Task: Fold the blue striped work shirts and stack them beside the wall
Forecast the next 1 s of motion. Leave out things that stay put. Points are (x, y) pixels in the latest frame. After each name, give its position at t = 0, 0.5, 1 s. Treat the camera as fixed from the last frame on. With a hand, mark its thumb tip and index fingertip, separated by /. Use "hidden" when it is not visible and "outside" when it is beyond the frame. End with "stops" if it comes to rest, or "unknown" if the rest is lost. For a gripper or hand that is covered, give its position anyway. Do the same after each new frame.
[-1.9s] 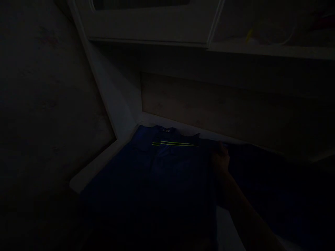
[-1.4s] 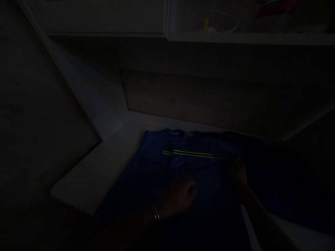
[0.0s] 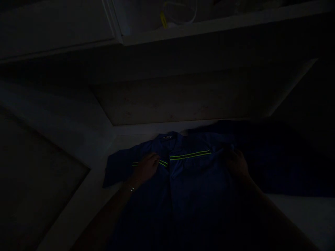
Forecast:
blue work shirt with yellow-green stripes: (175, 195) (176, 187) (173, 190)
left hand: (158, 159)/(159, 157) (168, 151)/(166, 145) (134, 159)/(135, 154)

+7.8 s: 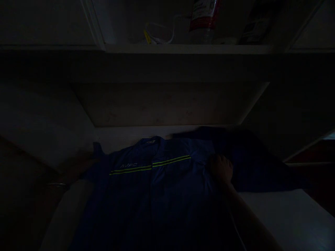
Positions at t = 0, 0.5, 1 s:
blue work shirt with yellow-green stripes: (154, 199) (162, 197) (161, 198)
right hand: (213, 158)/(216, 158) (211, 157)/(216, 156) (209, 149)/(210, 148)

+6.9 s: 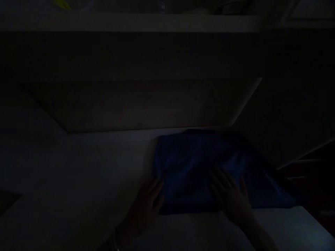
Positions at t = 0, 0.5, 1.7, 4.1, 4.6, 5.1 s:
blue work shirt with yellow-green stripes: (212, 173) (211, 170) (211, 170) (200, 169) (124, 159) (103, 237)
left hand: (161, 195)/(163, 179) (101, 237)/(108, 231) (88, 240)/(95, 238) (147, 159)/(148, 158) unknown
right hand: (215, 183)/(211, 170) (193, 225)/(192, 217) (129, 236)/(128, 234) (227, 154)/(228, 159) (158, 167)/(164, 162) (150, 214)/(151, 210)

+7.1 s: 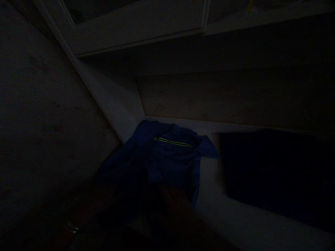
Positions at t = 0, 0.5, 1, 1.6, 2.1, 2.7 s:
blue work shirt with yellow-green stripes: (154, 174) (155, 181) (156, 182) (160, 172) (160, 167) (165, 159)
right hand: (155, 216)/(159, 186) outside/(167, 236) (185, 200)/(178, 192) (183, 178)/(179, 170) stops

